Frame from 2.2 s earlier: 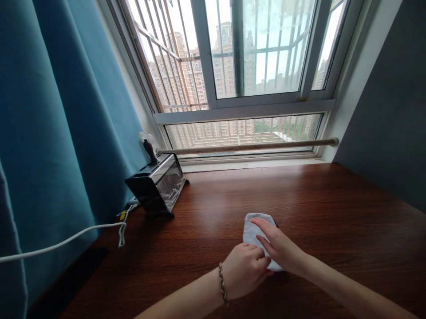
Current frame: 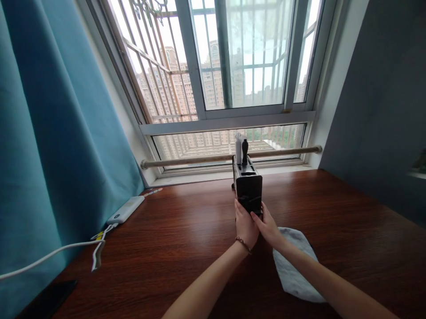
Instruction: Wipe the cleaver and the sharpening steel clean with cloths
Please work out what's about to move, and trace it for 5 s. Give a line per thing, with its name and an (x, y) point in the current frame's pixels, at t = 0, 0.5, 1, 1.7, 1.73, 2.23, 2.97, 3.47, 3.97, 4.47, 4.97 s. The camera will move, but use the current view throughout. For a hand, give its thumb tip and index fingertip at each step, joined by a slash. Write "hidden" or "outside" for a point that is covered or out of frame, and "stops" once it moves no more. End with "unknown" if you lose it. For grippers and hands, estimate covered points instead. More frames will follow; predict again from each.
grey and black cloth: (298, 263) (296, 259) (274, 214) (275, 220) (275, 219) (277, 218) (276, 222) (247, 222) (263, 190) (250, 195) (249, 191)
black knife block with sharpening steel: (248, 187) (249, 189) (248, 189) (259, 187) stops
cleaver with white-wrapped handle: (239, 148) (239, 146) (239, 146) (241, 148) (242, 148) (243, 141) (233, 85) (216, 209) (245, 197) (235, 198) (224, 190)
left hand: (255, 211)/(235, 199) (256, 217)/(239, 201) (253, 216)/(238, 203) (242, 147)/(242, 145) (243, 147)/(243, 146) (245, 137)/(246, 137) (240, 94)/(227, 63) (205, 227)/(202, 214) (232, 216)/(224, 202) (242, 224)/(235, 230) (235, 215)/(228, 221)
right hand: (251, 211)/(255, 200) (289, 277)/(277, 249) (282, 204)/(278, 202) (279, 209)/(274, 208) (279, 209)/(274, 208) (279, 209)/(275, 208) (278, 211)/(274, 210) (250, 193)/(238, 190) (254, 186)/(259, 179) (262, 184)/(253, 179) (264, 187)/(258, 179)

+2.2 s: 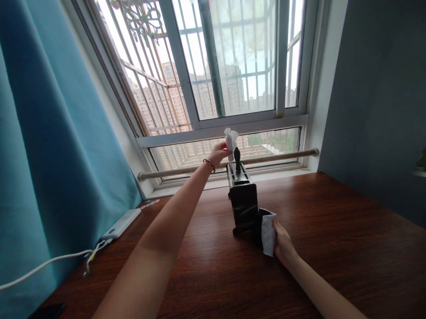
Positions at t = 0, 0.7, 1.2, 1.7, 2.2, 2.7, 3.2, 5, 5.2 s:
grey and black cloth: (266, 231) (266, 235) (213, 245) (227, 210) (228, 210) (226, 207) (229, 221) (345, 183) (336, 209)
cleaver with white-wrapped handle: (231, 151) (201, 103) (186, 230) (227, 211) (219, 212) (208, 204) (219, 211) (253, 267) (247, 273)
left hand: (233, 146)/(234, 146) (208, 111)/(191, 84) (173, 251)/(169, 236) (212, 232)/(207, 217) (224, 241)/(218, 247) (217, 232)/(211, 238) (225, 249)/(219, 255) outside outside
right hand: (271, 219)/(269, 219) (272, 222)/(268, 220) (233, 206)/(221, 203) (232, 200)/(242, 191) (249, 195)/(239, 190) (251, 198)/(243, 191) (245, 204)/(235, 200) (367, 174)/(365, 173) (327, 220)/(332, 237)

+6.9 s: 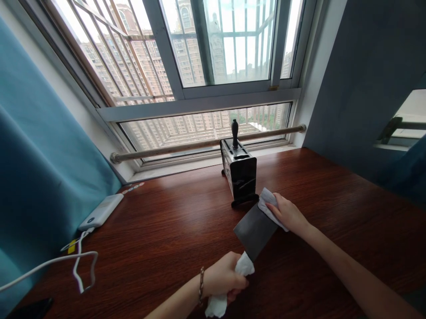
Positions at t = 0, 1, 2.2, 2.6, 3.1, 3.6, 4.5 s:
grey and black cloth: (270, 206) (290, 221) (306, 222) (246, 230) (245, 224) (266, 195) (283, 206)
cleaver with white-wrapped handle: (252, 241) (250, 232) (249, 234) (248, 262) (253, 255) (256, 244) (252, 233)
left hand: (245, 289)/(245, 279) (250, 292)/(244, 277) (253, 285)/(246, 275) (250, 289)/(250, 279) (249, 292)/(249, 288) (249, 294)/(251, 286) (251, 288)/(250, 277)
right hand: (269, 203)/(272, 198) (299, 206)/(280, 204) (301, 224)/(294, 211) (246, 244)/(237, 224) (239, 230)/(235, 213) (267, 191)/(267, 197) (288, 199)/(281, 198)

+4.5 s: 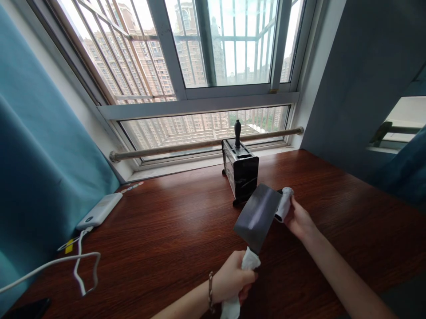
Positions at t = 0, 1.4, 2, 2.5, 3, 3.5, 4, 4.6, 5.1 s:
grey and black cloth: (284, 204) (245, 247) (245, 241) (265, 224) (266, 248) (290, 230) (314, 214) (327, 218) (261, 247)
cleaver with white-wrapped handle: (255, 229) (262, 218) (269, 218) (255, 240) (258, 232) (265, 239) (272, 244) (280, 248) (266, 220)
left hand: (255, 280)/(254, 270) (255, 284)/(253, 284) (256, 285)/(257, 274) (257, 285)/(255, 275) (254, 285)/(256, 279) (255, 293)/(255, 284) (256, 300)/(254, 293) (256, 303)/(252, 297) (255, 283)/(254, 276)
right hand: (288, 197)/(282, 196) (253, 268)/(243, 248) (251, 254)/(243, 244) (275, 236)/(266, 222) (265, 243)/(261, 239) (290, 223)/(288, 216) (314, 212)/(316, 207) (324, 216)/(328, 212) (261, 270)/(252, 253)

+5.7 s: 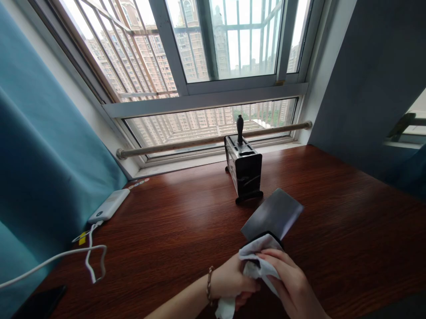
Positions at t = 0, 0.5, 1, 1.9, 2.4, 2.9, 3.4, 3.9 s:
grey and black cloth: (262, 257) (287, 263) (272, 283) (292, 276) (328, 245) (352, 228) (259, 247) (296, 214)
cleaver with white-wrapped handle: (269, 223) (258, 225) (265, 231) (276, 242) (280, 246) (277, 243) (287, 228) (274, 251)
left hand: (255, 289)/(254, 287) (251, 286)/(245, 270) (256, 294)/(247, 282) (259, 303)/(257, 296) (261, 310)/(257, 303) (260, 306)/(258, 296) (256, 299)/(255, 300) (258, 306)/(261, 299)
right hand: (268, 275)/(258, 259) (296, 248)/(289, 248) (274, 257)/(266, 260) (290, 252)/(285, 251) (327, 236)/(323, 228) (352, 237)/(343, 215) (265, 266)/(249, 248) (294, 216)/(286, 199)

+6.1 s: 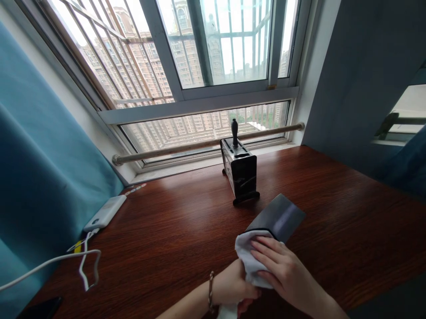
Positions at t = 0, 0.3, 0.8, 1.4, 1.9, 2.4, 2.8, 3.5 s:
grey and black cloth: (254, 253) (288, 225) (306, 225) (277, 223) (267, 244) (265, 249) (267, 242) (271, 240)
cleaver with white-wrapped handle: (276, 224) (265, 241) (269, 243) (247, 225) (221, 234) (216, 219) (143, 111) (213, 121)
left hand: (255, 295)/(254, 292) (257, 299)/(255, 287) (263, 314)/(257, 297) (240, 285)/(241, 233) (196, 245)/(191, 240) (195, 201)/(176, 205) (95, 97)/(63, 98) (227, 123)/(212, 126)
right hand: (265, 270)/(254, 254) (290, 234)/(282, 217) (299, 211)/(295, 210) (270, 209)/(271, 208) (257, 234)/(251, 233) (253, 246)/(250, 248) (259, 237)/(254, 238) (264, 231)/(259, 233)

